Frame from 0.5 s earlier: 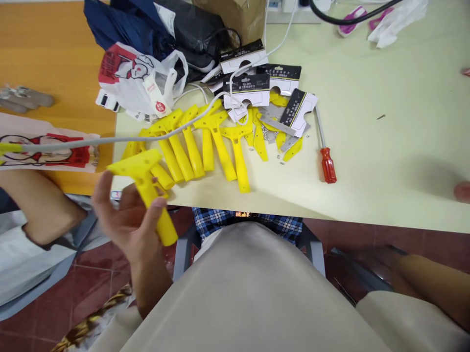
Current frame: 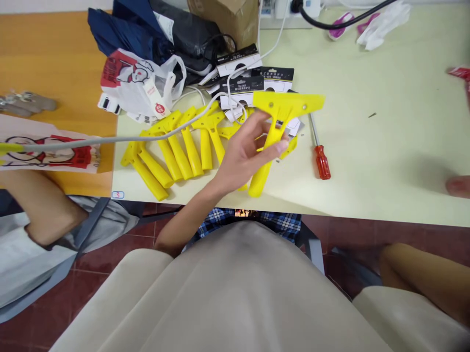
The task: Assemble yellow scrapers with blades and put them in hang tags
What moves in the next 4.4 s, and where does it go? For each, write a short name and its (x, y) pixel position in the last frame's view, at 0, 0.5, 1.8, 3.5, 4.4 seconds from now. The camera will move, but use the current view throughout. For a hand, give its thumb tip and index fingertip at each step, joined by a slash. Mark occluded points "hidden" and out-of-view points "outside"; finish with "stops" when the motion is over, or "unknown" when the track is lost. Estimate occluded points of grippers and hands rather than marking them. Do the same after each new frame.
yellow scraper handle: (273, 137) (260, 124) (252, 125) (251, 123) (245, 117)
red-handled screwdriver: (318, 147) (318, 147) (344, 26) (334, 74) (304, 119)
black and white hang tag: (294, 125) (294, 125) (294, 125) (302, 85) (321, 87)
left hand: (290, 144)/(279, 126) (272, 87)/(260, 114) (260, 88)/(259, 115) (250, 85)/(259, 113) (245, 80)/(251, 104)

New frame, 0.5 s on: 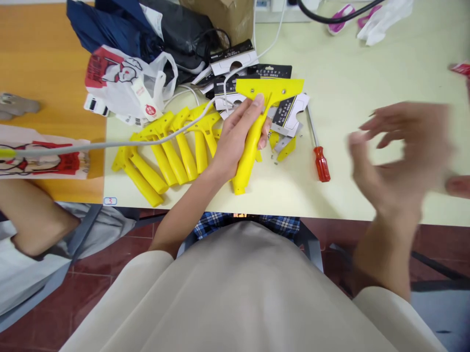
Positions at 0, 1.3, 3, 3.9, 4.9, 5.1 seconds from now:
yellow scraper handle: (257, 127) (248, 128) (247, 126) (241, 120) (238, 135) (238, 135)
red-handled screwdriver: (317, 149) (347, 20) (335, 72) (303, 120) (300, 113) (301, 114)
black and white hang tag: (291, 112) (291, 112) (302, 87) (323, 89) stops
steel scraper blade: (286, 139) (286, 139) (286, 139) (291, 142) (292, 126) (292, 125)
left hand: (269, 89)/(256, 117) (256, 89)/(256, 117) (245, 85)/(256, 115) (240, 80)/(247, 106) (220, 88)/(239, 133) (233, 82)/(246, 136)
right hand: (327, 146)/(354, 122) (304, 49)/(333, 65) (298, 96)/(316, 95) (289, 152)/(309, 134) (288, 130)/(297, 124) (289, 127)/(294, 121)

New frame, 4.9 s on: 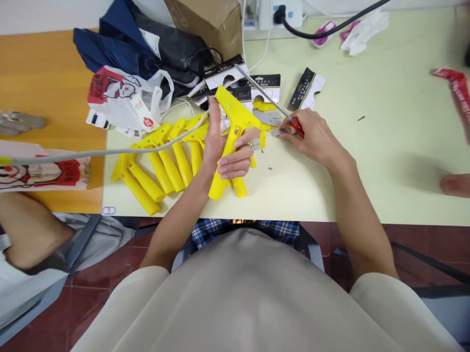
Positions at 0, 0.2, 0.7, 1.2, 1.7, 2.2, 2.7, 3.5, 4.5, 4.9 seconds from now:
yellow scraper handle: (231, 142) (231, 142) (236, 137) (236, 135) (243, 135) (244, 138) (244, 141) (242, 144) (237, 134) (235, 134)
red-handled screwdriver: (291, 119) (291, 120) (293, 117) (303, 112) (357, 48) (263, 28) (261, 31) (246, 56) (311, 46) (317, 110)
steel scraper blade: (282, 132) (282, 130) (284, 114) (291, 114) (299, 88) (259, 95) (260, 97) (251, 109) (240, 100) (237, 98)
yellow clamp plate: hidden hidden (282, 120) (288, 133) stops
left hand: (212, 99)/(232, 141) (223, 94)/(238, 143) (212, 89)/(261, 138) (245, 87)/(247, 129) (260, 95)/(258, 113) (260, 107)/(252, 126) (263, 111)/(250, 130) (264, 107)/(254, 131) (247, 97)/(243, 89) (243, 99)/(238, 82)
right hand: (280, 136)/(288, 129) (280, 133)/(286, 127) (295, 119)/(290, 114) (294, 117)/(296, 114) (296, 83)/(334, 68) (257, 91)/(277, 68) (253, 96)/(269, 71) (261, 102)/(265, 88) (282, 70)/(315, 62) (299, 141)/(313, 125)

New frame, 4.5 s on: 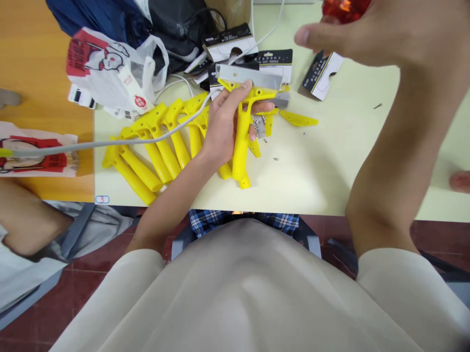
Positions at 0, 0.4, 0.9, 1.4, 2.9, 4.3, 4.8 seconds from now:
red-handled screwdriver: (342, 7) (332, 95) (332, 101) (313, 110) (364, 80) outside outside
yellow clamp plate: (298, 119) (298, 119) (297, 119) (290, 116) (308, 98) (255, 19) (236, 59)
left hand: (258, 73)/(253, 64) (253, 75)/(247, 54) (253, 68)/(254, 69) (256, 76)/(251, 62) (263, 77)/(265, 84) (258, 77)/(258, 98) (253, 72)/(255, 91)
right hand: (302, 40)/(342, 31) (309, 131)/(326, 113) (310, 122)/(334, 119) (298, 119)/(305, 115) (322, 93)/(328, 99) outside (256, 57)/(289, 6)

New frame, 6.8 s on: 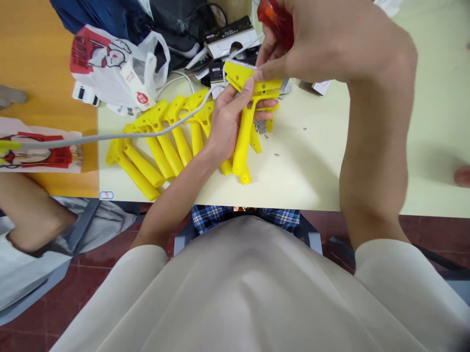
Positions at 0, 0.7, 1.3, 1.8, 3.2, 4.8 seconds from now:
yellow scraper handle: (248, 117) (253, 118) (257, 121) (257, 122) (251, 125) (253, 125)
red-handled screwdriver: (269, 12) (274, 7) (275, 14) (283, 12) (293, 23) (283, 13)
steel scraper blade: (251, 68) (258, 65) (264, 70) (275, 68) (274, 69) (273, 77)
yellow clamp plate: (252, 79) (257, 78) (261, 84) (266, 86) (264, 91) (265, 92)
left hand: (256, 62)/(266, 74) (259, 70)/(267, 84) (258, 83)/(272, 86) (272, 82)/(279, 87) (268, 86)/(260, 55) (265, 91)/(266, 77)

